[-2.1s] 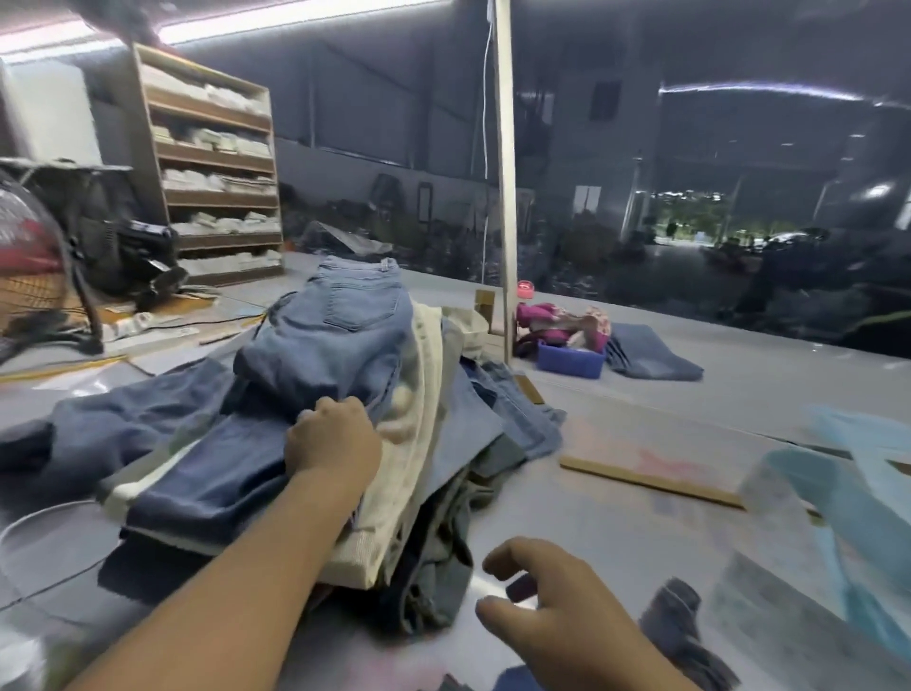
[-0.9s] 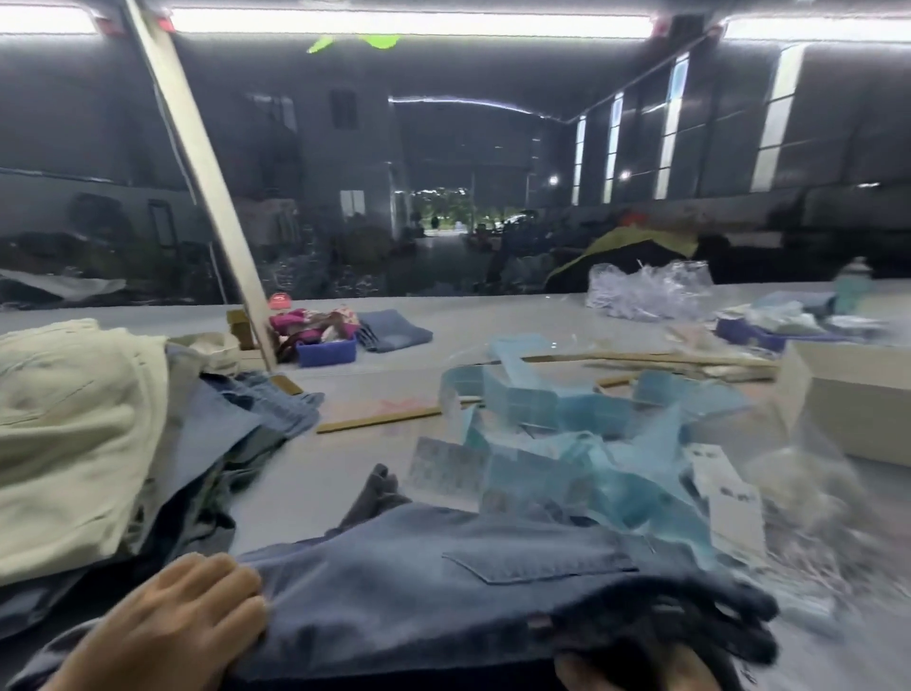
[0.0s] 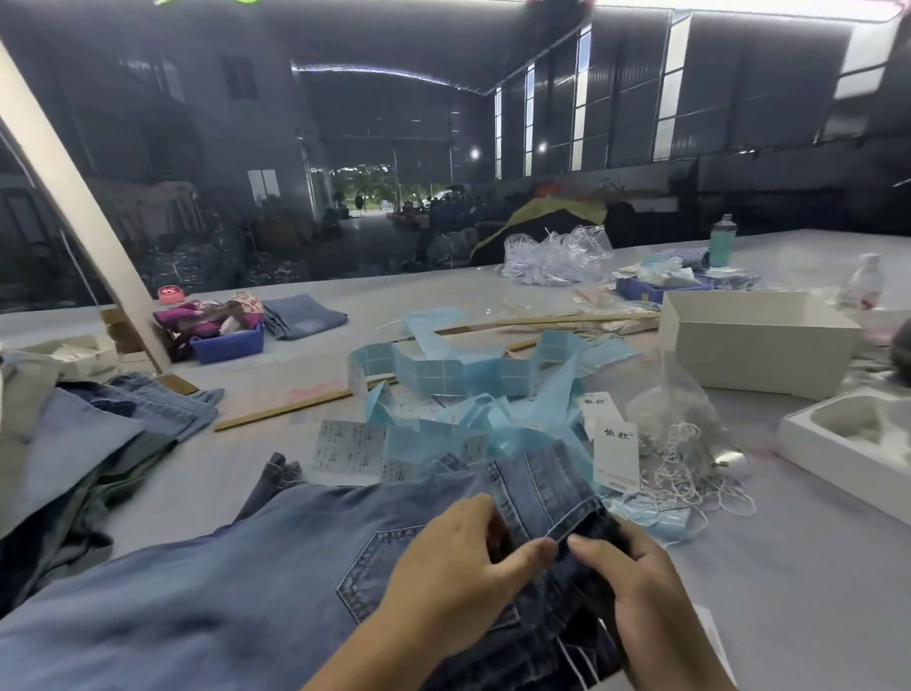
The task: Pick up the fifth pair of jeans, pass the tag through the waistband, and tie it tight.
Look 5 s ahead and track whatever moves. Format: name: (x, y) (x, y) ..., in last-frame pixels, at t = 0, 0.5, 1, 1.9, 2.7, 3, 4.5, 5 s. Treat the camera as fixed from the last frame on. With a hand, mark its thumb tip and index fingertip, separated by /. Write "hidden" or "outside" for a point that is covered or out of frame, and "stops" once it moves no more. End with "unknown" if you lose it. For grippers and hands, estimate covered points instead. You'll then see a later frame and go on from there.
blue denim jeans: (292, 591) (308, 575) (288, 578) (242, 620) (237, 622) (238, 628) (213, 621) (305, 673)
left hand: (560, 539)/(500, 549) (519, 512)/(519, 533) (460, 557)/(454, 569) (513, 563)/(473, 475) (386, 503)/(390, 523) (433, 516)/(440, 536) (416, 502)/(424, 512) (412, 429)/(443, 451)
right hand: (562, 543)/(546, 520) (553, 544)/(537, 539) (584, 556)/(573, 538) (452, 576)/(425, 526) (541, 624)/(519, 604) (456, 581)/(501, 583) (553, 679)/(466, 632) (488, 510)/(465, 486)

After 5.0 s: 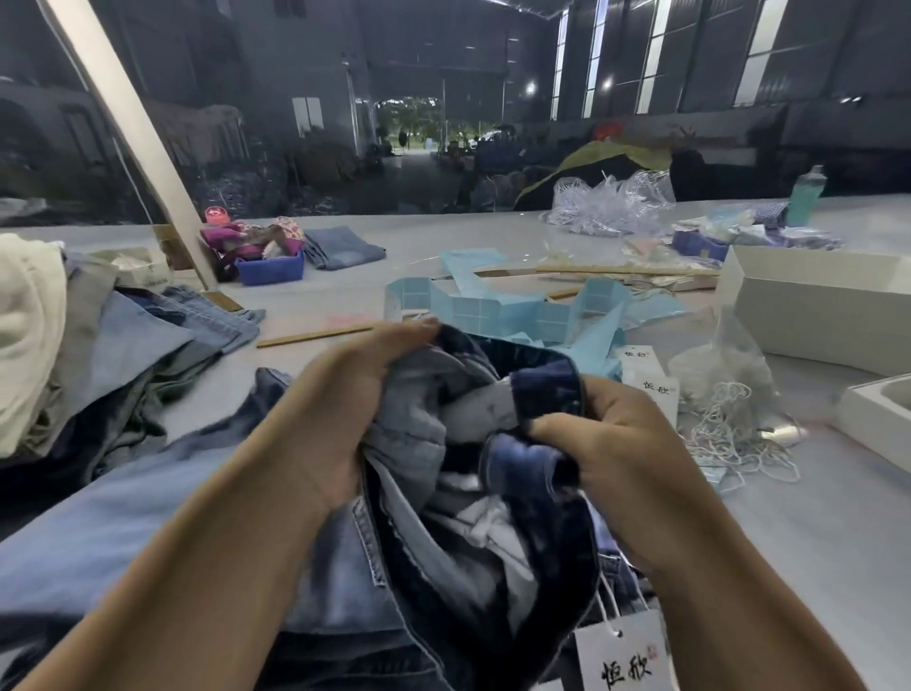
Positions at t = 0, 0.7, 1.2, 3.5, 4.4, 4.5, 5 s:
blue denim jeans: (335, 549) (245, 520) (237, 511) (287, 488) (369, 485) (372, 467) (408, 488)
light blue sticker backing strip: (520, 316) (520, 316) (520, 316) (520, 316) (520, 316) (520, 316) (485, 328)
left hand: (454, 332)/(483, 362) (446, 416)/(439, 413) (426, 390)/(419, 383) (580, 512)/(538, 352) (441, 393)/(457, 398) (443, 382)/(451, 388) (414, 406)/(401, 412)
right hand: (524, 426)/(502, 401) (544, 506)/(532, 462) (516, 412)/(508, 391) (521, 413)/(496, 433) (489, 396)/(533, 429) (473, 380)/(526, 420) (434, 384)/(435, 377)

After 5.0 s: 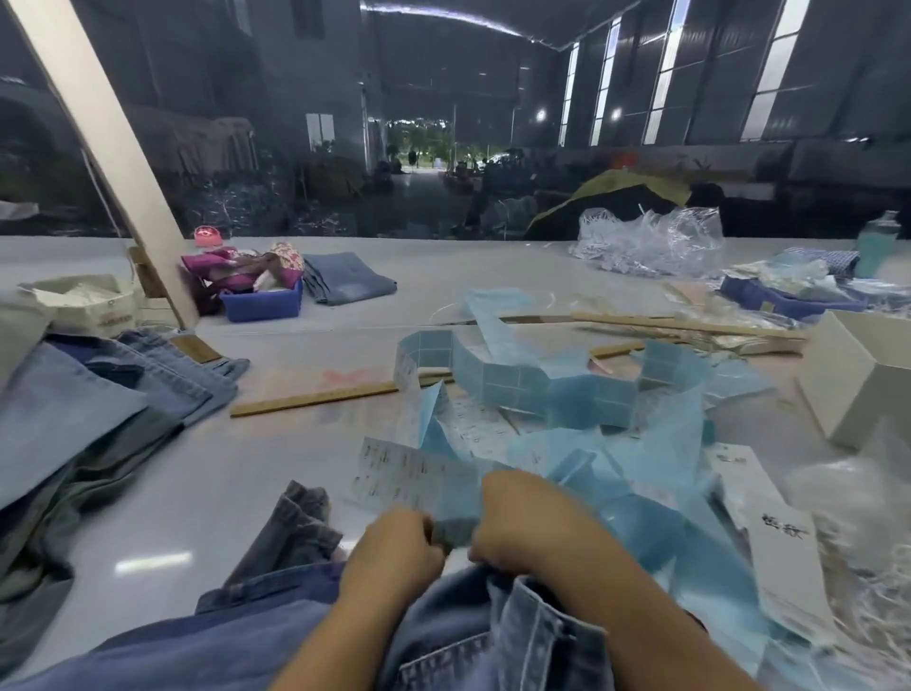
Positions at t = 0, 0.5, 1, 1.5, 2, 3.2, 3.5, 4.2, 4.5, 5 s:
light blue sticker backing strip: (555, 449) (545, 439) (550, 452) (556, 445) (555, 443) (599, 442) (665, 472) stops
small white sticker label: hidden (445, 448) (458, 469) (471, 491) (485, 514) (491, 414) (707, 484) (897, 546) (805, 562) (784, 566)
left hand: (440, 545)/(423, 562) (431, 469)/(417, 434) (479, 490)/(484, 483) (474, 505)/(473, 510) (479, 494)/(485, 511) (468, 408)/(465, 436) (679, 472)/(692, 473) outside/(906, 523) (769, 533)/(760, 526) (756, 548)/(748, 552)
right hand: (477, 534)/(477, 519) (472, 474)/(467, 483) (474, 485)/(458, 500) (487, 452)/(478, 500) (496, 459)/(508, 505) (559, 481)/(567, 486) (742, 475)/(741, 526) (898, 562)/(909, 579) (825, 572)/(826, 592) (805, 581)/(806, 585)

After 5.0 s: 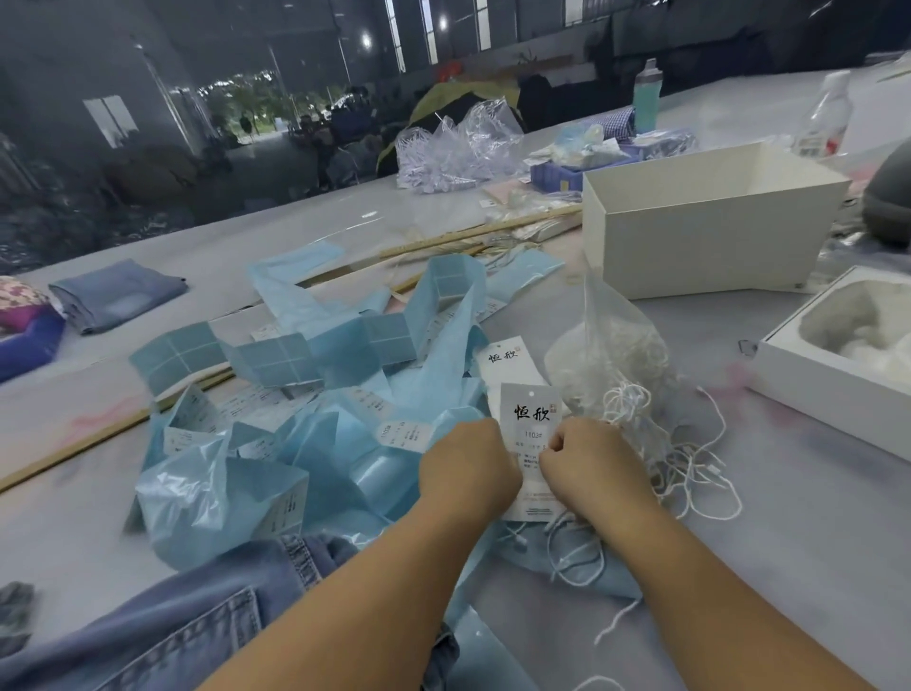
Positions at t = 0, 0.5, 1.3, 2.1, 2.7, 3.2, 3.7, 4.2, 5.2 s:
white cardboard hang tag: (531, 452) (512, 425) (495, 417) (467, 379) (492, 426) (437, 402) hidden hidden outside
small white sticker label: (531, 450) (511, 422) (493, 413) (467, 380) (490, 419) (433, 394) outside hidden outside
white tag string: hidden hidden (543, 503) (529, 441) (556, 418) (555, 404) hidden hidden hidden
left hand: (505, 443)/(498, 450) (486, 412)/(488, 425) (459, 406)/(470, 406) (437, 387)/(437, 395) (458, 426)/(488, 407) (387, 406)/(393, 414) unknown
right hand: (552, 455)/(552, 459) (534, 457)/(550, 467) (523, 497)/(508, 497) (547, 436)/(538, 449) (535, 418)/(532, 412) (530, 387)/(525, 373) unknown

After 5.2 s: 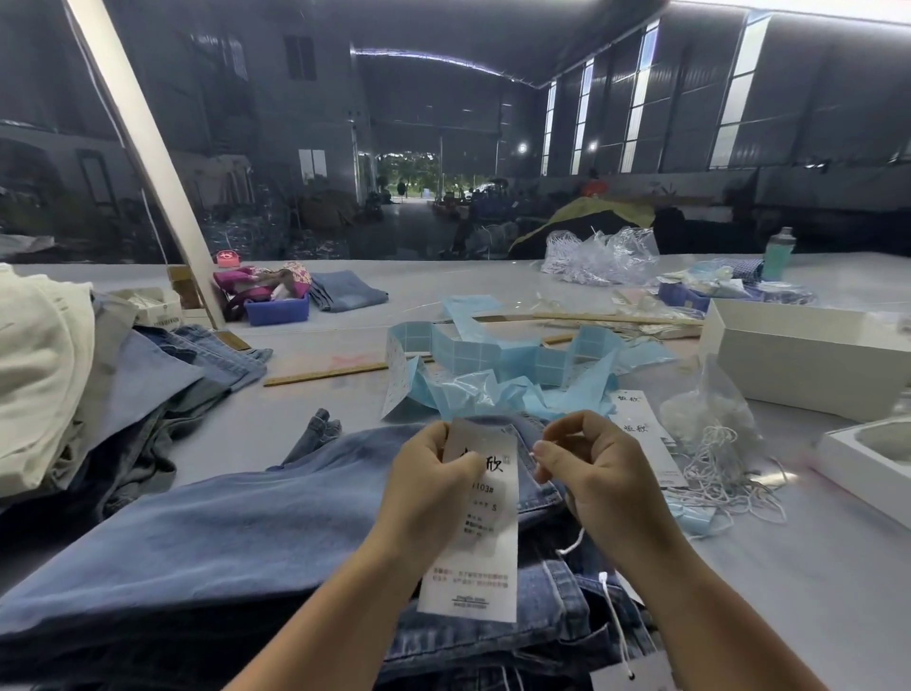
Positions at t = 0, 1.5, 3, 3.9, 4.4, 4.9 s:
blue denim jeans: (299, 541) (299, 541) (371, 516) (363, 506) (340, 507) (319, 509)
white cardboard hang tag: (477, 524) (629, 581) (660, 620) (672, 659) hidden hidden
white tag string: (567, 534) (569, 470) (615, 501) (565, 505) (534, 502) (504, 504)
left hand: (476, 460)/(487, 446) (560, 447)/(563, 472) (610, 474)/(598, 459) (557, 487)/(589, 500) (527, 499)/(559, 506) (507, 492)/(521, 504)
right hand: (535, 437)/(539, 447) (556, 471)/(551, 468) (613, 502)/(623, 546) (563, 514)/(596, 544) (535, 508)/(543, 522) (506, 504)/(527, 526)

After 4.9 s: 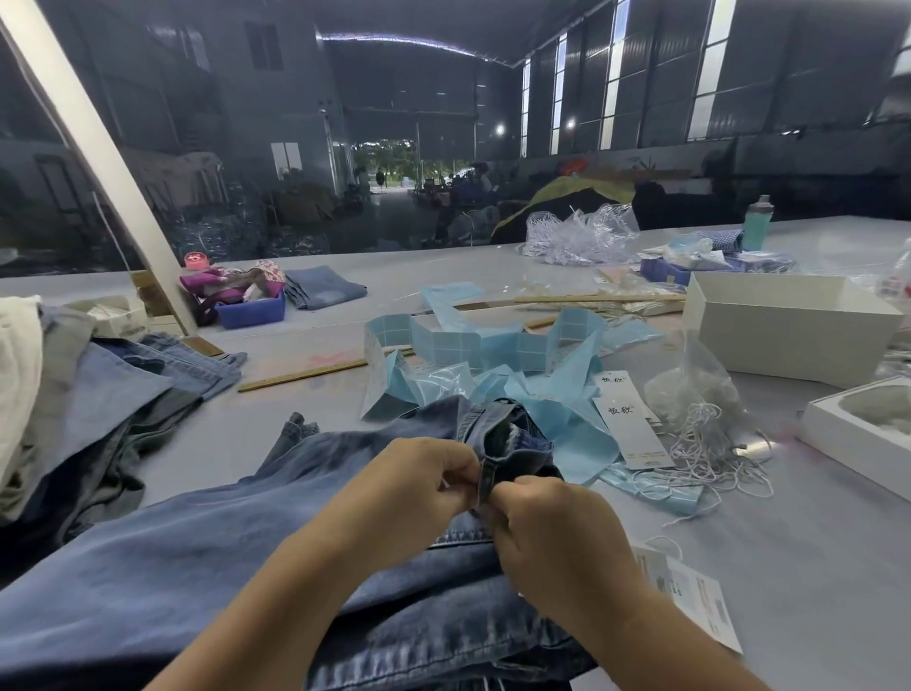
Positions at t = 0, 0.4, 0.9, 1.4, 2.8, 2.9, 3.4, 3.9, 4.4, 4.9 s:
white cardboard hang tag: hidden hidden hidden (618, 604) (581, 564) (578, 570) (562, 549) (534, 545) (560, 551) (552, 547)
white tag string: (477, 506) (481, 494) (490, 498) (537, 485) (522, 456) (521, 460) (504, 460) (504, 459) (495, 443) (503, 427)
left hand: (480, 493)/(493, 506) (477, 488)/(489, 496) (483, 483)/(478, 499) (502, 454)/(497, 467) (517, 480)/(532, 496) (515, 486)/(527, 500) (489, 459)/(494, 478) (490, 456)/(495, 473) (475, 443)/(482, 444) (489, 415)/(494, 407)
right hand: (479, 506)/(502, 527) (483, 503)/(512, 522) (481, 505)/(521, 534) (546, 478)/(523, 473) (512, 462)/(515, 411) (513, 473)/(518, 417) (516, 470)/(520, 433) (505, 496)/(504, 471) (525, 472)/(524, 462) (514, 461)/(508, 445)

